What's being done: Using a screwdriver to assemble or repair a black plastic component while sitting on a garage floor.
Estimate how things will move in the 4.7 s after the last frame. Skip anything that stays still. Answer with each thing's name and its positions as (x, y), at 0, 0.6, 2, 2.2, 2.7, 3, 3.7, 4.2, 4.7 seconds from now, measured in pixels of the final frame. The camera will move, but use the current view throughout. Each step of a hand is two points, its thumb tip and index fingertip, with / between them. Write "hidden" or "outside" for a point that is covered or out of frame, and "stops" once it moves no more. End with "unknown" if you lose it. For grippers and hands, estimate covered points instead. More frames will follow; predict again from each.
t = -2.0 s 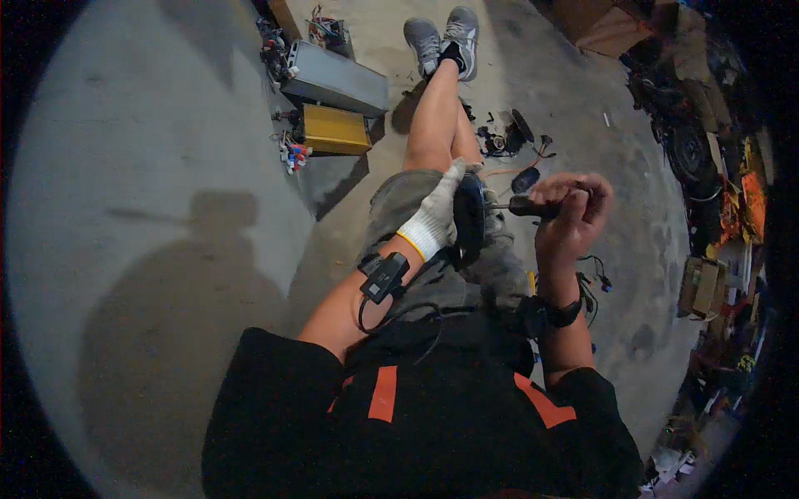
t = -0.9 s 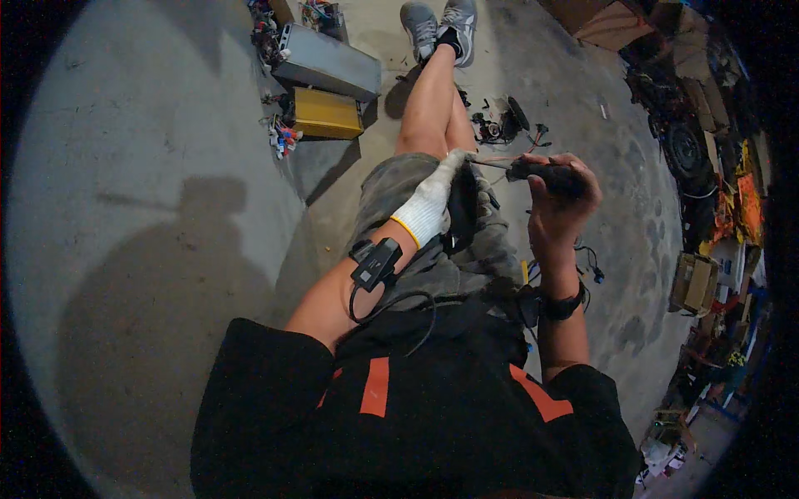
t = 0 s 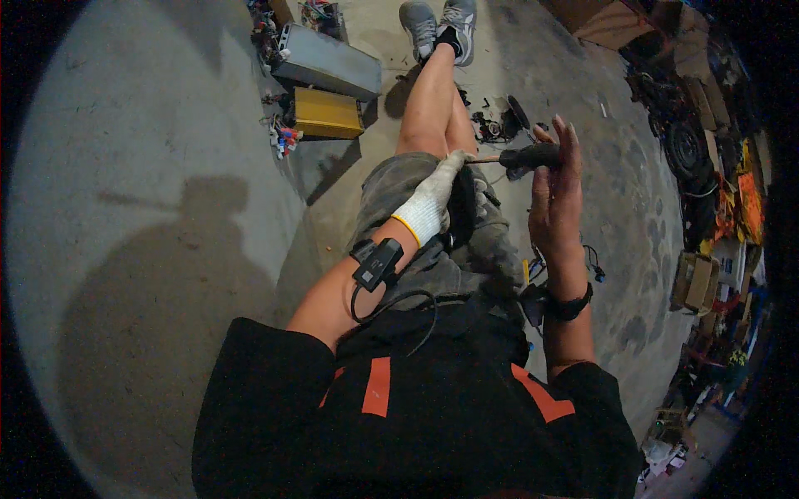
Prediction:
left hand: (463, 152)/(477, 162) (465, 154)/(478, 168) (468, 159)/(480, 177) (467, 159)/(479, 173) (468, 158)/(480, 181) (467, 157)/(481, 182) (469, 158)/(482, 183) (468, 156)/(482, 184) (468, 162)/(484, 177)
right hand: (532, 164)/(559, 125) (532, 162)/(544, 128) (524, 161)/(531, 123) (520, 164)/(531, 124) (523, 166)/(530, 126) (518, 168)/(525, 127) (526, 165)/(536, 122) stops

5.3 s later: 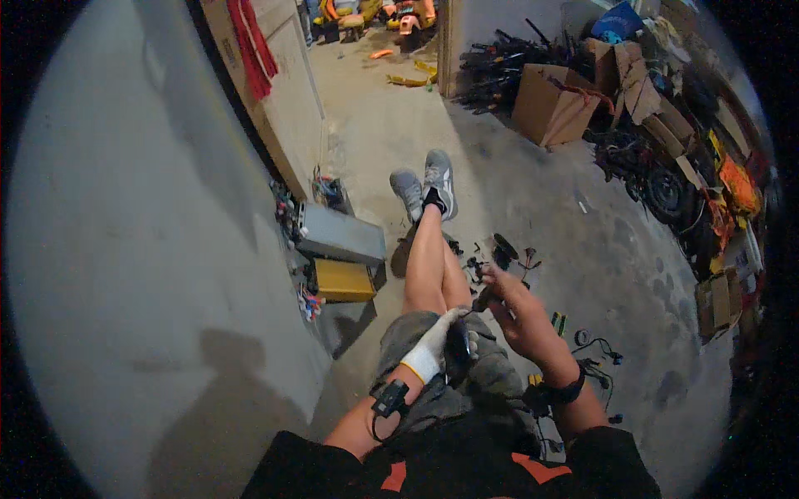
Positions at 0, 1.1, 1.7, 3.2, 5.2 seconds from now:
screwdriver with black and red handle: (482, 301) (489, 304) (552, 374) (557, 393) (485, 306)
black oval plastic component: (457, 347) (450, 348) (477, 355) (495, 368) (431, 306)
left hand: (457, 309)/(470, 318) (456, 311)/(468, 319) (489, 318)/(495, 329) (520, 368)/(503, 348) (432, 303)/(426, 290)
right hand: (491, 303)/(487, 272) (486, 307)/(495, 291) (562, 403)/(581, 378) (585, 409)/(570, 398) (497, 322)/(502, 304)

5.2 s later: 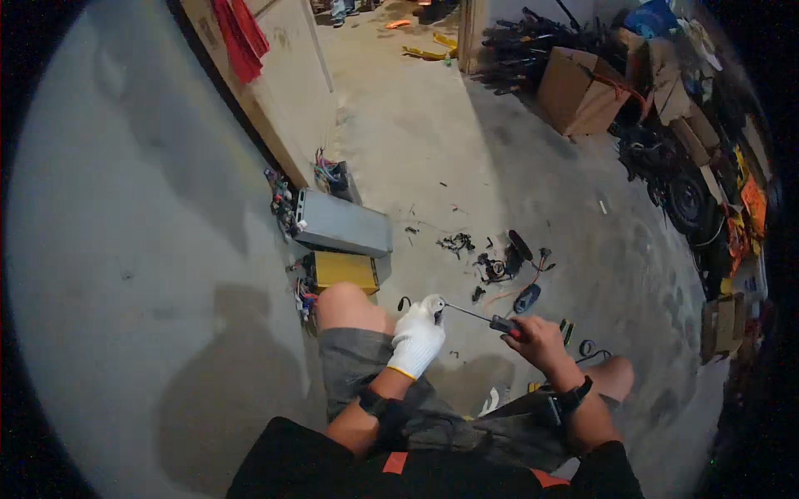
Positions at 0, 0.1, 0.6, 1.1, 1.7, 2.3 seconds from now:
screwdriver with black and red handle: (494, 322) (495, 325) (497, 336) (503, 330) (522, 312) (501, 358)
black oval plastic component: (437, 316) (437, 316) (439, 324) (434, 319) (431, 340) (430, 340)
left hand: (439, 313)/(433, 297) (438, 319)/(434, 301) (440, 324)/(439, 303) (448, 319)/(441, 305) (437, 318)/(433, 315) (383, 301)/(427, 297)
right hand: (505, 340)/(514, 322) (503, 343)/(512, 329) (509, 340)/(505, 354) (527, 319)/(512, 339) (514, 289)/(521, 277) (470, 356)/(470, 356)

